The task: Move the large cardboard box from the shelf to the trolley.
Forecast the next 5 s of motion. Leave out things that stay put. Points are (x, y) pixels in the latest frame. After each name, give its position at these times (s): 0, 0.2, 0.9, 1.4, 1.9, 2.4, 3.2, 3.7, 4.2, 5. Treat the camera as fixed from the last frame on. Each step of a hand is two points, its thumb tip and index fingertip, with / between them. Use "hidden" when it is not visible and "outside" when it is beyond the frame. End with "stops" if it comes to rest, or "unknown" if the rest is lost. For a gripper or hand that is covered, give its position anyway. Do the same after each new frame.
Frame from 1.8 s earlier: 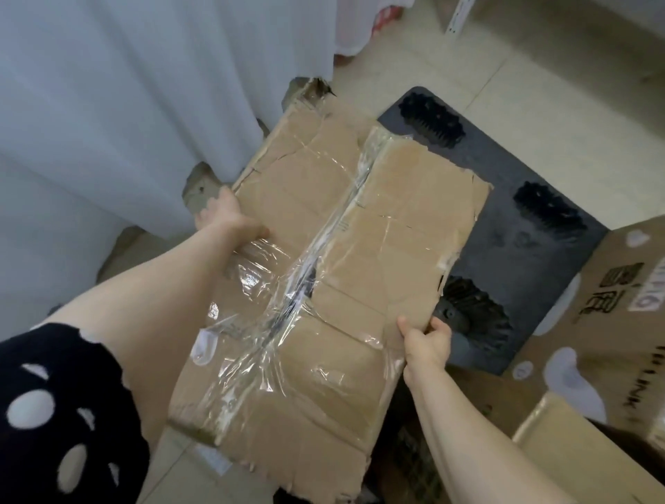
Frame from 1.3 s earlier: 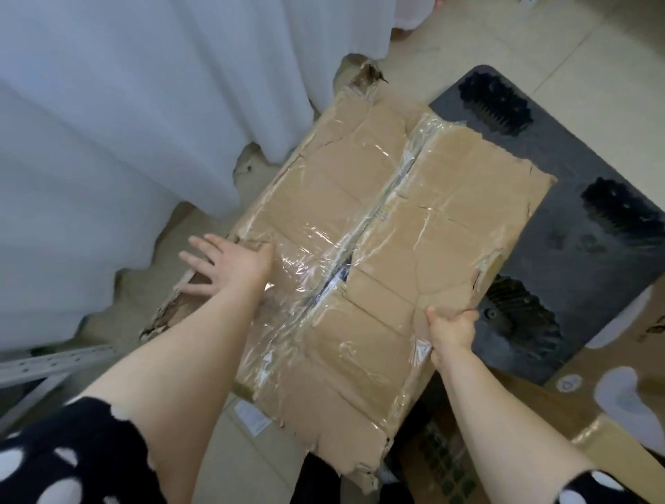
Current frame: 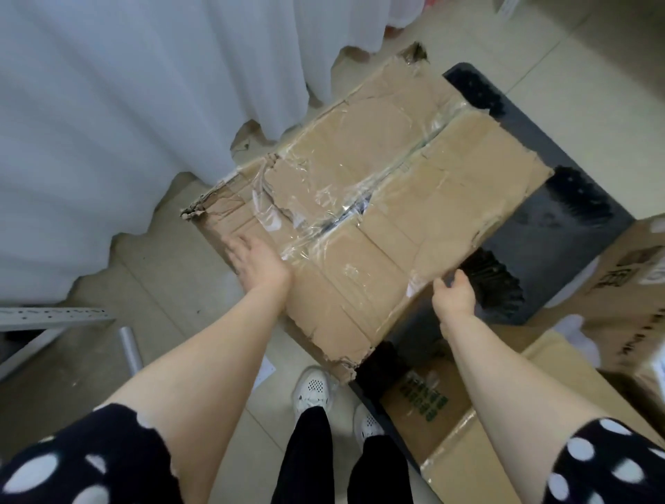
cardboard box with green print: (509, 426) (509, 426) (509, 426) outside (555, 483) (559, 479) stops
TP-LINK cardboard box: (618, 307) (618, 307) (618, 307) (618, 307) (618, 307) (618, 307) outside outside outside outside
left hand: (275, 262)/(233, 231) (356, 296)/(340, 255) outside outside outside outside (662, 371)/(630, 352) (641, 381)/(622, 371) (597, 404)/(555, 361) (328, 315)/(263, 319)
right hand: (441, 278)/(460, 271) (471, 314)/(481, 299) outside outside outside outside outside outside outside (379, 345)/(393, 313)

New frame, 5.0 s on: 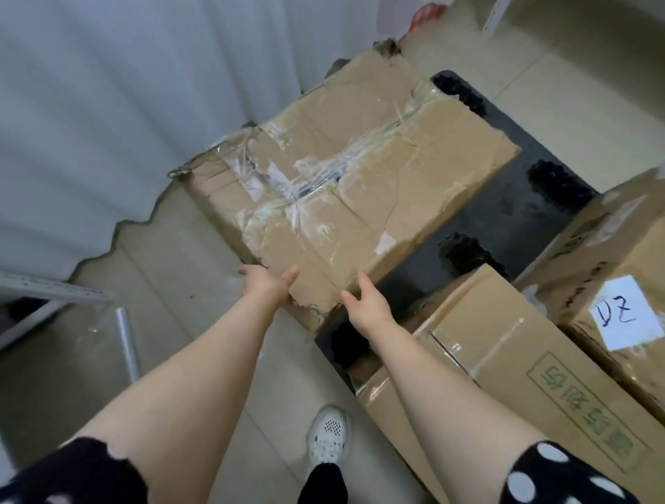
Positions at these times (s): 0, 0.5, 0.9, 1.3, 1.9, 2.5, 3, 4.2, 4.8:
large worn taped cardboard box: (338, 182) (332, 177) (329, 178) (329, 178) (329, 178) (329, 178) (337, 176) (359, 213) (365, 217)
cardboard box with green print: (530, 405) (530, 405) (530, 405) (518, 436) (504, 436) (511, 399) stops
left hand: (296, 264)/(237, 270) (281, 268)/(238, 251) (378, 355)/(356, 323) (401, 401)/(372, 358) (426, 430)/(377, 357) (351, 346)/(317, 324) (301, 276)/(271, 286) (321, 339)/(307, 347) (328, 337)/(284, 340)
right hand: (342, 289)/(359, 266) (330, 300)/(335, 271) (456, 383)/(448, 352) (516, 484)/(550, 442) outside/(522, 458) (438, 415)/(439, 367) (319, 331)/(326, 290) (330, 366)/(340, 309) (337, 376)/(351, 311)

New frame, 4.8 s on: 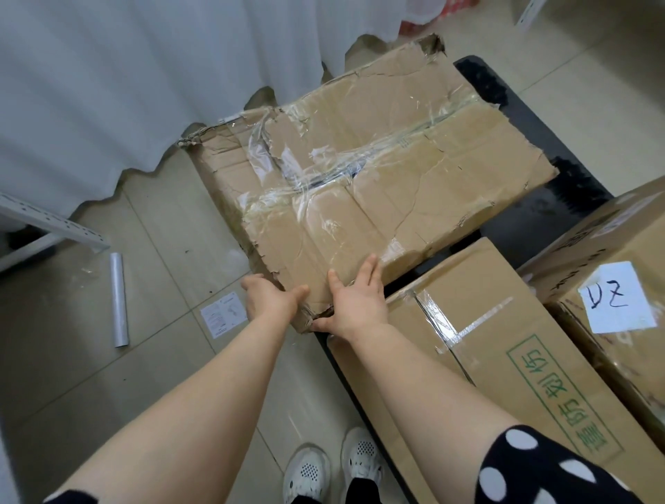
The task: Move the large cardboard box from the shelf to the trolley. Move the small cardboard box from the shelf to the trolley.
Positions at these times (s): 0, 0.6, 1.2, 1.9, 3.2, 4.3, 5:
large worn taped cardboard box: (362, 171) (352, 148) (346, 135) (334, 121) hidden hidden hidden
left hand: (306, 282)/(262, 282) (287, 236)/(270, 248) (276, 226)/(261, 241) (266, 203)/(250, 219) unknown
right hand: (309, 321)/(334, 262) (307, 281)/(332, 226) (311, 255)/(334, 210) (304, 237)/(325, 187) unknown

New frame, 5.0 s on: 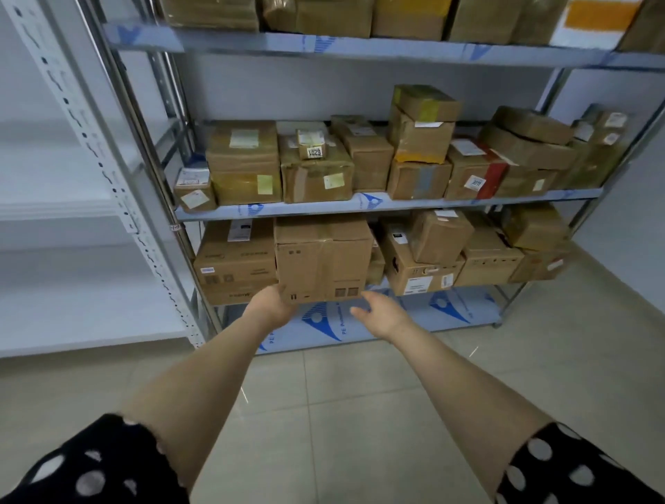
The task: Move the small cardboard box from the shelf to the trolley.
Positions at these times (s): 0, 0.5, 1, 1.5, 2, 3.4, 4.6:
small Midea cardboard box: (237, 260) (237, 260) (237, 260) (237, 260) (239, 261) (239, 273) (71, 415)
left hand: (297, 300)/(297, 300) (296, 244)/(293, 244) (261, 251)/(264, 253) (212, 264)/(205, 261) (206, 264)/(203, 272) (207, 272)/(197, 271) (14, 450)/outside
right hand: (350, 305)/(362, 290) (342, 244)/(348, 244) (306, 245)/(305, 242) (253, 263)/(249, 247) (252, 272)/(249, 252) (257, 269)/(275, 272) (107, 403)/(135, 381)

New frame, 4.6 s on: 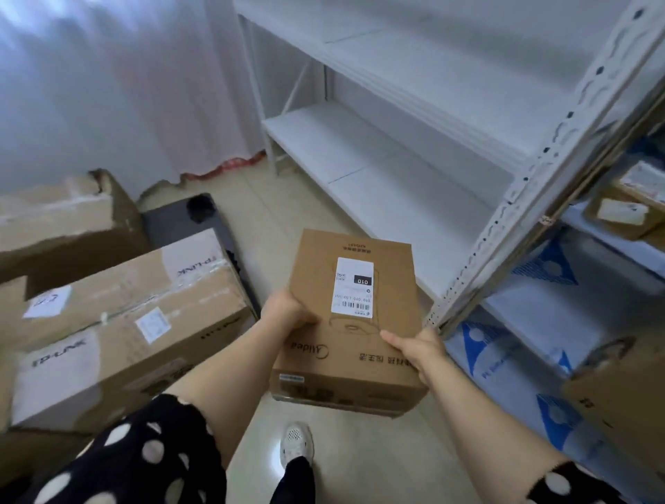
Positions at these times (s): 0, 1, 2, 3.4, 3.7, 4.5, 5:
small Midea cardboard box: (351, 312) (259, 132) (177, 167) (149, 244) (140, 247) (104, 265) (98, 265)
left hand: (321, 314)/(299, 304) (244, 143)/(228, 148) (174, 177)/(168, 188) (182, 234)/(164, 260) (186, 233)/(155, 254) (154, 267)/(119, 268) (147, 268)/(119, 270)
right hand: (375, 336)/(399, 334) (279, 138)/(295, 140) (194, 162)/(199, 162) (174, 225)/(173, 219) (171, 230)/(169, 223) (145, 243)/(141, 235) (152, 243)/(140, 241)

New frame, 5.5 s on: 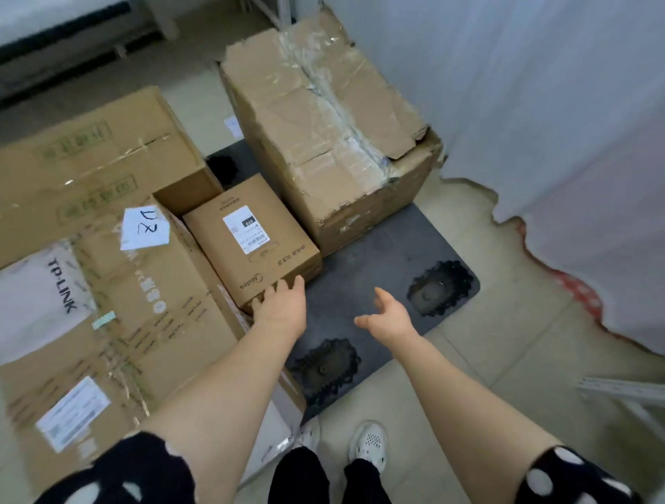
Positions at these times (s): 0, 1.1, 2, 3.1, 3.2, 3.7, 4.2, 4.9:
left hand: (294, 319)/(296, 273) outside unknown

